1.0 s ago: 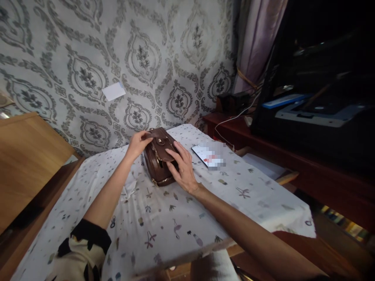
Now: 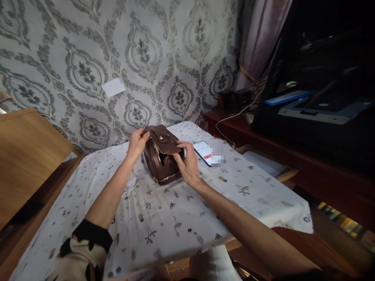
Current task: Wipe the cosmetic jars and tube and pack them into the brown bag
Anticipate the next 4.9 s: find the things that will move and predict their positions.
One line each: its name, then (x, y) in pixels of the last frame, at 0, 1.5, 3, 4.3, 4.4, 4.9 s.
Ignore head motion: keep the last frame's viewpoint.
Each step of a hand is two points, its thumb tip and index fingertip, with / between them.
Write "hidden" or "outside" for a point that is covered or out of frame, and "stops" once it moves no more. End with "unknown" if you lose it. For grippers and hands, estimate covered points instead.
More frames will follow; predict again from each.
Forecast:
right hand: (174, 150)/(175, 145) (158, 159)/(155, 149) (156, 160)/(156, 150) (156, 160)/(157, 147) (156, 160)/(157, 147) (168, 155)/(162, 156)

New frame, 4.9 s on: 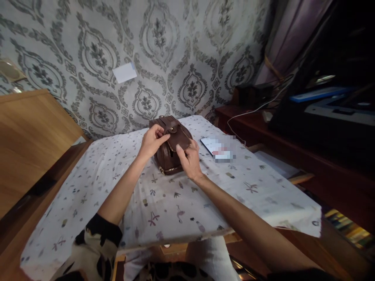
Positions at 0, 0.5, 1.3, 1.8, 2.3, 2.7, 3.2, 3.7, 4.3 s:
left hand: (169, 135)/(164, 135) (168, 132)/(169, 125) (176, 136)/(178, 126) (176, 135)/(178, 121) (180, 122)/(180, 123) (178, 121)/(177, 122) (177, 122)/(177, 127) (176, 125)/(177, 124) (163, 133)/(163, 135)
right hand: (177, 145)/(170, 147) (176, 151)/(176, 143) (181, 151)/(183, 142) (179, 153)/(181, 142) (184, 148)/(181, 144) (180, 151)/(184, 138) (177, 155)/(180, 139) (178, 154)/(180, 139) (176, 157)/(166, 150)

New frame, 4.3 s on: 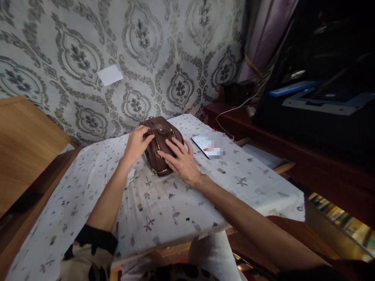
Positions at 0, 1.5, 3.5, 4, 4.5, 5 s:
left hand: (153, 134)/(153, 136) (157, 143)/(154, 147) unknown
right hand: (168, 158)/(157, 152) (168, 157)/(164, 152) (172, 152)/(179, 134) (170, 152)/(179, 135) (176, 147)/(179, 138) (176, 145)/(177, 131)

